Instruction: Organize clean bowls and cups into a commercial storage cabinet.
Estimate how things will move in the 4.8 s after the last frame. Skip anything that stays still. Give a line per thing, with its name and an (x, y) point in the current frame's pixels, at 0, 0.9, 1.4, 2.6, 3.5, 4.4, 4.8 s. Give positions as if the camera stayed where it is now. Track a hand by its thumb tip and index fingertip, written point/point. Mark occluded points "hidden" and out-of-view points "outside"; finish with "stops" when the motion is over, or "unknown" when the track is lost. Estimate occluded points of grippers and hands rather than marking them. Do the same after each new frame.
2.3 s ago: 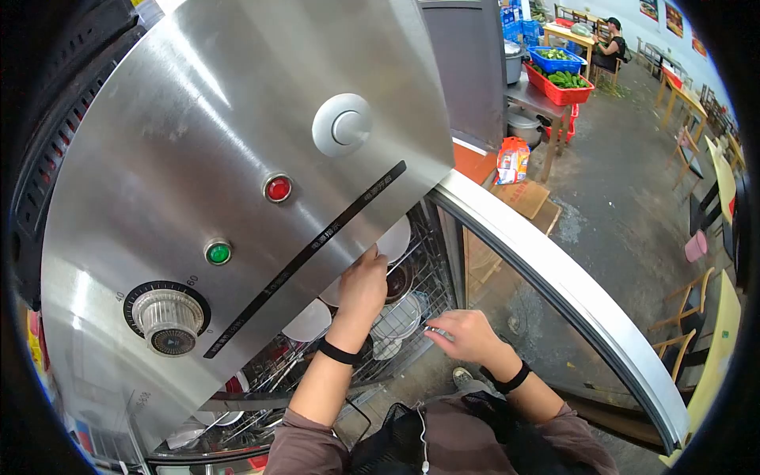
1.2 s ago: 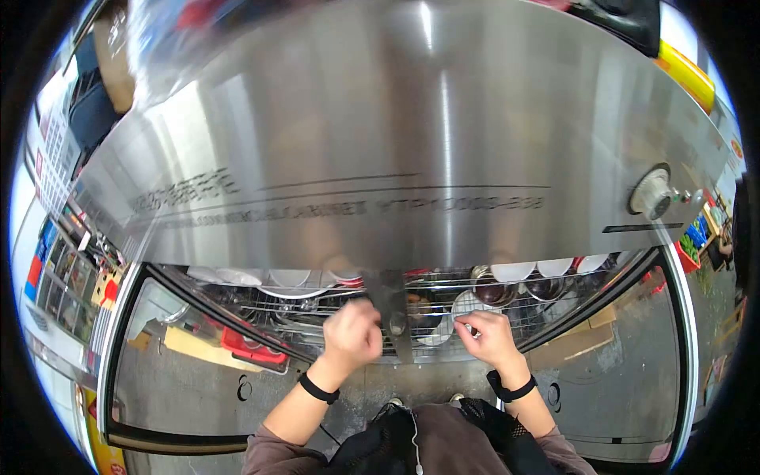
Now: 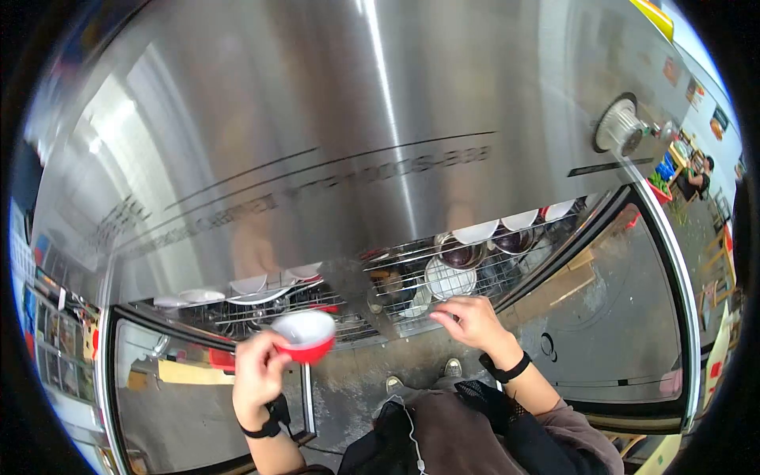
red bowl with white interior: (304, 335) (524, 211) stops
red bowl with white interior: hidden hidden hidden (299, 277) (487, 235) (486, 227) (486, 227)
left hand: (285, 355)/(284, 349) (508, 234)/(519, 223) (508, 256)/(524, 237) (300, 278)/(295, 272) (464, 274)/(482, 259) (452, 282)/(470, 260) (304, 310)/(290, 282)
right hand: (436, 317)/(440, 314) (547, 289)/(548, 286) (527, 288)/(528, 285) (408, 340)/(412, 336) (496, 302)/(494, 299) (489, 296)/(491, 295) (392, 267)/(396, 250)

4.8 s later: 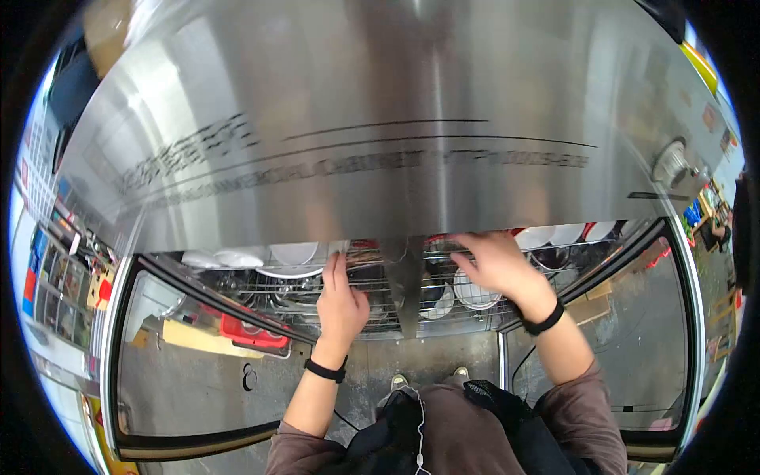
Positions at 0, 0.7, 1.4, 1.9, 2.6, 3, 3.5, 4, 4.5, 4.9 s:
red bowl with white interior: hidden hidden (509, 244) (610, 235) (607, 229) stops
red bowl with white interior: hidden hidden hidden hidden hidden hidden hidden hidden (554, 243) (568, 233)
left hand: (353, 289)/(345, 259) (347, 293)/(336, 261) (342, 276)/(337, 258) (343, 268)/(338, 262) (347, 274)/(340, 259) (347, 277)/(343, 259) (348, 288)/(340, 258) (353, 281)/(345, 256) (342, 277)/(339, 256) (346, 271)/(340, 256)
right hand: (454, 258)/(458, 243) (395, 204)/(400, 196) (502, 268)/(508, 263) (601, 244)/(605, 248) (603, 232)/(608, 234) (460, 241)/(460, 226) (393, 202)/(399, 188) (429, 209)/(436, 197) (540, 262)/(548, 258) (564, 245)/(568, 239)

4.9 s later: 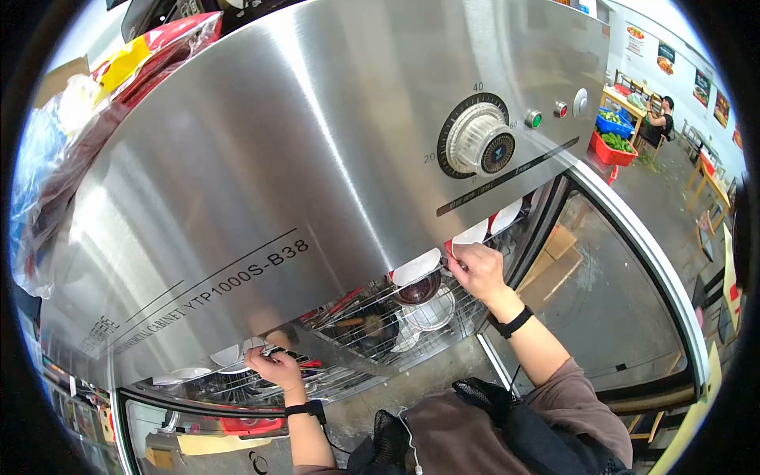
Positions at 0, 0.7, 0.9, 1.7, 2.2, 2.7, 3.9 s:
red bowl with white interior: hidden hidden hidden hidden hidden (449, 275) (464, 243)
right hand: (452, 259)/(454, 252) (439, 267)/(438, 266) (345, 303)/(346, 297) (278, 295)/(279, 285) (325, 287)/(326, 276) (434, 311)/(437, 305) (400, 281)/(403, 280)

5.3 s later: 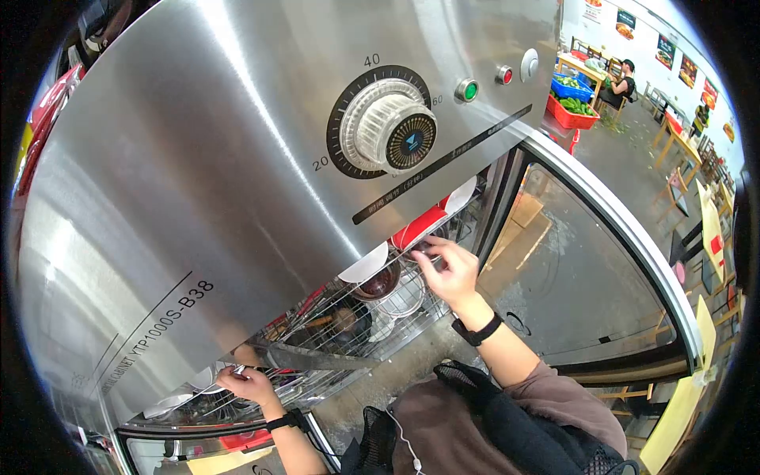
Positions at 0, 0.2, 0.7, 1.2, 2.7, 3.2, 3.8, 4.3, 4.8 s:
stainless steel bowl: (376, 279) (376, 279) (376, 279) (376, 279) (376, 279) (376, 279) (376, 279) (371, 276) (394, 265)
left hand: (241, 372)/(232, 367) (239, 372)/(232, 367) (240, 372)/(229, 365) (241, 371)/(233, 363) outside outside outside (357, 407)/(353, 394) (388, 314)/(377, 288)
right hand: (415, 255)/(427, 249) (404, 249)/(426, 203) (404, 251)/(421, 199) (413, 332)/(418, 320) (500, 401)/(502, 383) (444, 398)/(447, 379) (383, 347)/(396, 336) (390, 275)/(406, 274) (415, 251)/(420, 254)

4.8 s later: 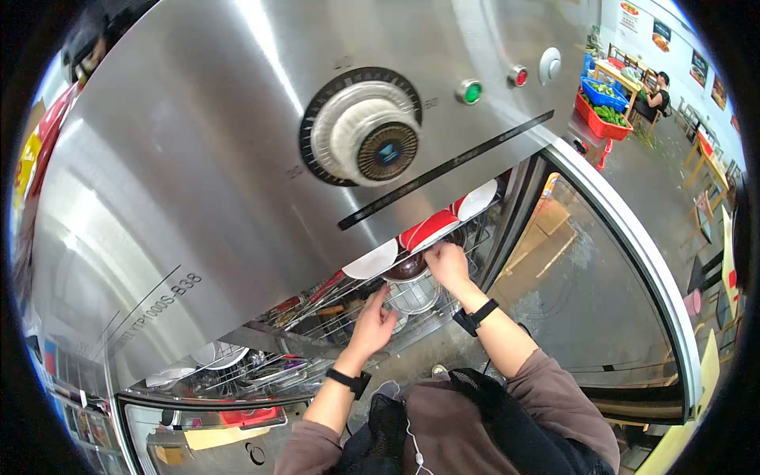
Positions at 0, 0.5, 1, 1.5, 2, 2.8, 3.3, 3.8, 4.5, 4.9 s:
stainless steel bowl: (405, 265) (442, 245) stops
left hand: (393, 313)/(385, 286) (426, 282)/(418, 260) (378, 407)/(373, 407) (378, 442)/(387, 435) (356, 446)/(355, 446) (201, 391)/(183, 377) (174, 396)/(165, 391) (180, 385)/(168, 378) (178, 388)/(168, 381) (151, 377)/(159, 380)
right hand: (427, 252)/(433, 256) (460, 238)/(466, 247) (453, 254)/(475, 265) (443, 290)/(466, 291) (385, 352)/(407, 338) (230, 384)/(234, 382) (214, 360)/(222, 365) (215, 341)/(230, 349) stops

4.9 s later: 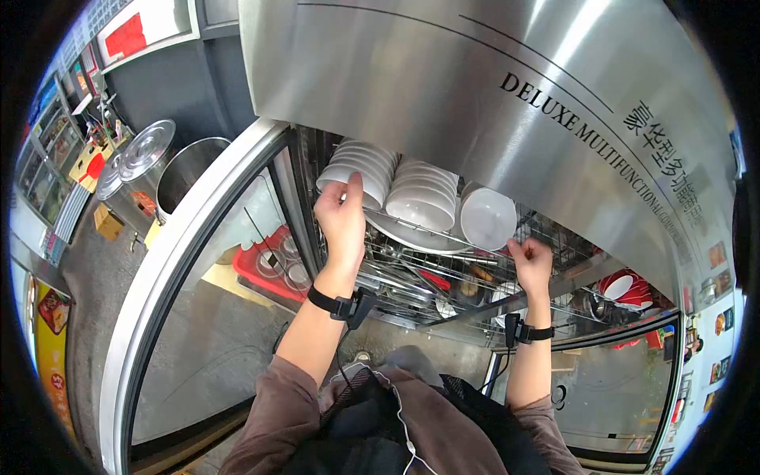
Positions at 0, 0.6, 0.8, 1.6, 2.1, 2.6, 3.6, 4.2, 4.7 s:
white bowl: (350, 186) (347, 188) (349, 196) (488, 234) (484, 228) (481, 228) (483, 220) (484, 211) (498, 187)
left hand: (353, 176)/(360, 191) (349, 190)/(353, 187) (345, 199)/(349, 196) (495, 275)/(490, 273) (489, 254)/(487, 248) (505, 272)/(483, 247) (490, 260)/(482, 247) (470, 277)/(481, 244) (466, 279)/(481, 246)
right hand: (509, 242)/(522, 259) (509, 244)/(519, 259) (509, 244)/(520, 259) (528, 235)/(520, 244) (520, 232)/(519, 232) (509, 230)/(511, 231) (504, 227)/(507, 234) (502, 200)/(516, 209) (509, 178)/(524, 174)

